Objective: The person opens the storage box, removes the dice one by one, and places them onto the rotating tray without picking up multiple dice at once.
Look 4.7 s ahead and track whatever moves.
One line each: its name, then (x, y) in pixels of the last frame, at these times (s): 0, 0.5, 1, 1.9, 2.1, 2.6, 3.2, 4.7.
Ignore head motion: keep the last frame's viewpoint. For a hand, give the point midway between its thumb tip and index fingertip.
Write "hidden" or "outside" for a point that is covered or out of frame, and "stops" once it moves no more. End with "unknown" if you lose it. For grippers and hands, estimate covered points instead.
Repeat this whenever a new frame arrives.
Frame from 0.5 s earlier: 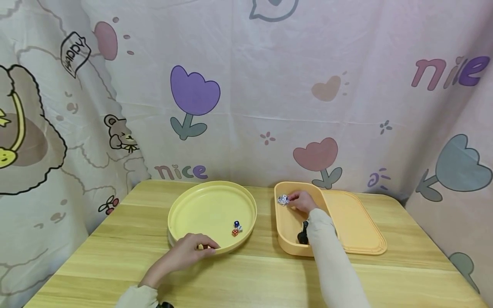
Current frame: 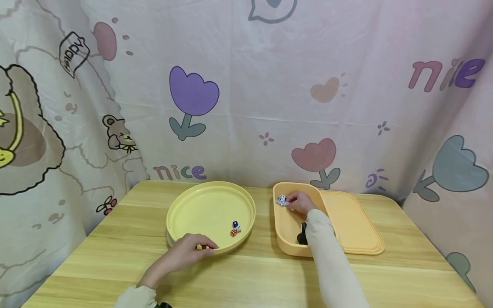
white die: (286, 202) (287, 202) (290, 195) (279, 193) (271, 198) (249, 210) (232, 221) (183, 234)
right hand: (283, 208) (284, 210) (286, 199) (274, 196) (265, 201) (243, 213) (225, 225) (226, 222)

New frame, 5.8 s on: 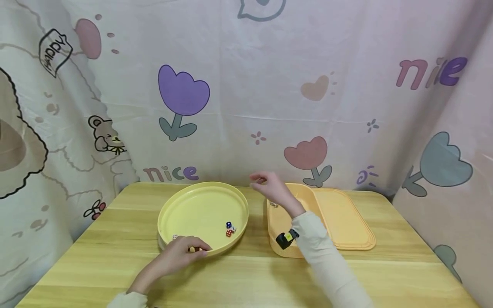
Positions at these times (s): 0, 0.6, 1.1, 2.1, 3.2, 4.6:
dark blue die: (280, 199) (280, 199) (280, 199) (280, 200) (282, 193) (260, 198)
right hand: (245, 184) (269, 184) (277, 195) (277, 205) (279, 194) (255, 201)

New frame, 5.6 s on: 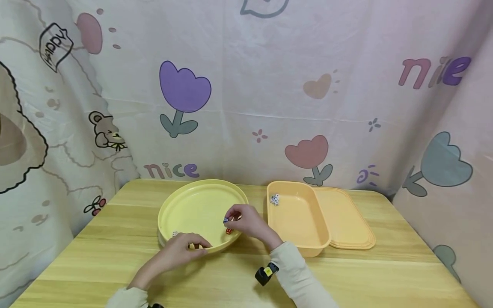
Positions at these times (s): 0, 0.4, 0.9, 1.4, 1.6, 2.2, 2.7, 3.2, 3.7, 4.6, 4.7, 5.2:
dark blue die: (226, 221) (224, 225) (218, 234) stops
right hand: (220, 224) (217, 229) (218, 225) (217, 226) (217, 226) (219, 203) (247, 180) (265, 184) (272, 197) (271, 208) stops

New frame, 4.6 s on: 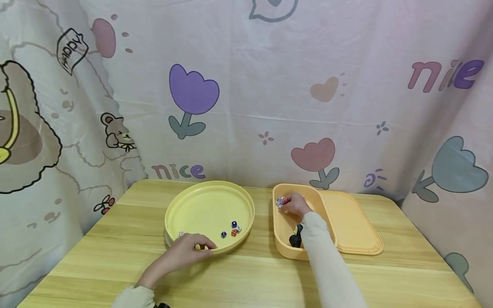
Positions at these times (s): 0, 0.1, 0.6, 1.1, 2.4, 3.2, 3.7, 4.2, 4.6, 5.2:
white die: (280, 205) (281, 205) (281, 206) (282, 202) (258, 195) (246, 206) (241, 222) stops
right hand: (276, 211) (277, 211) (277, 211) (278, 207) (252, 199) (239, 210) (240, 208) (240, 209) (239, 209) (246, 194)

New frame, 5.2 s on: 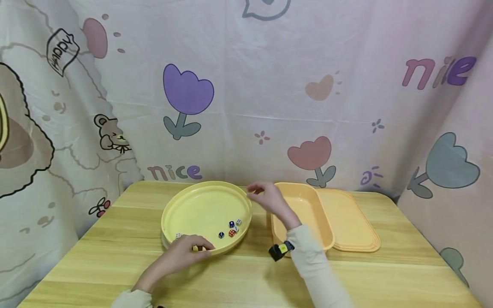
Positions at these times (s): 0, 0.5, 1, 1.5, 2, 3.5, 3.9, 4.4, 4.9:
white die: (279, 199) (279, 199) (279, 199) (279, 199) (279, 198) (288, 187) (279, 188) (271, 198) (249, 210)
right hand: (242, 194) (268, 184) (277, 198) (277, 205) (276, 205) (284, 190) (277, 192) (266, 201) (243, 213)

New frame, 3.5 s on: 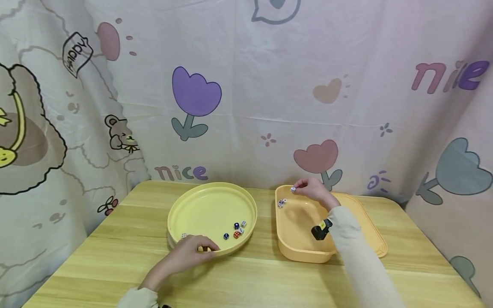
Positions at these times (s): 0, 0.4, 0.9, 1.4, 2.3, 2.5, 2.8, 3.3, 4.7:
white die: (293, 189) (285, 190) (277, 200) (255, 212) (234, 225) (234, 241) stops
right hand: (290, 193) (282, 194) (272, 203) (248, 215) (229, 229) (229, 227) (229, 223) (228, 224) (276, 193)

